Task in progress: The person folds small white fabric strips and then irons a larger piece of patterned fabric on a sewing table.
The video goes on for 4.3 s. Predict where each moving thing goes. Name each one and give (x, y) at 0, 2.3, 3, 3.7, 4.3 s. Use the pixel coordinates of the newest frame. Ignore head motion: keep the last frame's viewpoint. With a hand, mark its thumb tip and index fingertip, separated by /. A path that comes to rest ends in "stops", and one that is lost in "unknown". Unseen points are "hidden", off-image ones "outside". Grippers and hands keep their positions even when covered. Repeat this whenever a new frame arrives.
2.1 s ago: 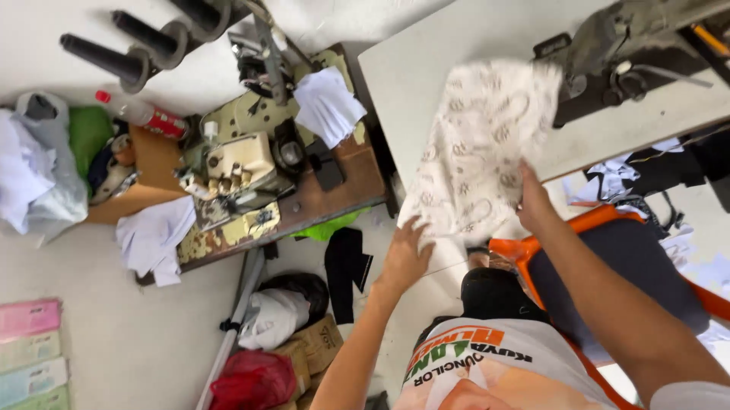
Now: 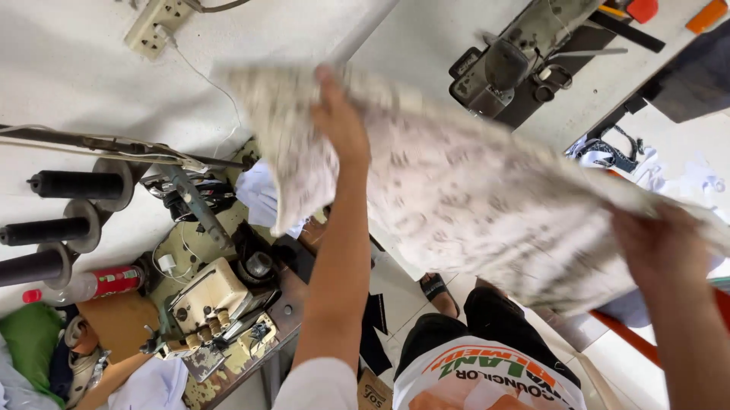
cream paisley-patterned cloth: (456, 194) (424, 126) stops
black and silver corded iron: (194, 196) (194, 196) (198, 178) (360, 244) (494, 193)
left hand: (333, 88)/(322, 77) (324, 390)/(322, 380) (205, 175)/(195, 179) (356, 215)/(348, 216) (490, 215)/(478, 213)

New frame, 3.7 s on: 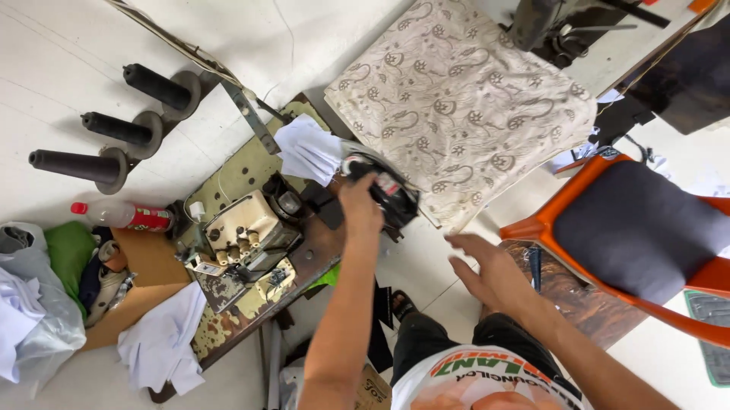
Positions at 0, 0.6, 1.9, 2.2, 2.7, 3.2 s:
black and silver corded iron: (382, 188) (508, 135) outside outside outside outside
left hand: (379, 166)/(371, 169) (501, 168)/(490, 172) (385, 110)/(389, 108) (490, 116)/(494, 119) (602, 42)/(591, 22) (609, 197)/(599, 206)
right hand: (453, 256)/(445, 234) (505, 138)/(520, 115) outside outside outside (665, 41)/(677, 23)

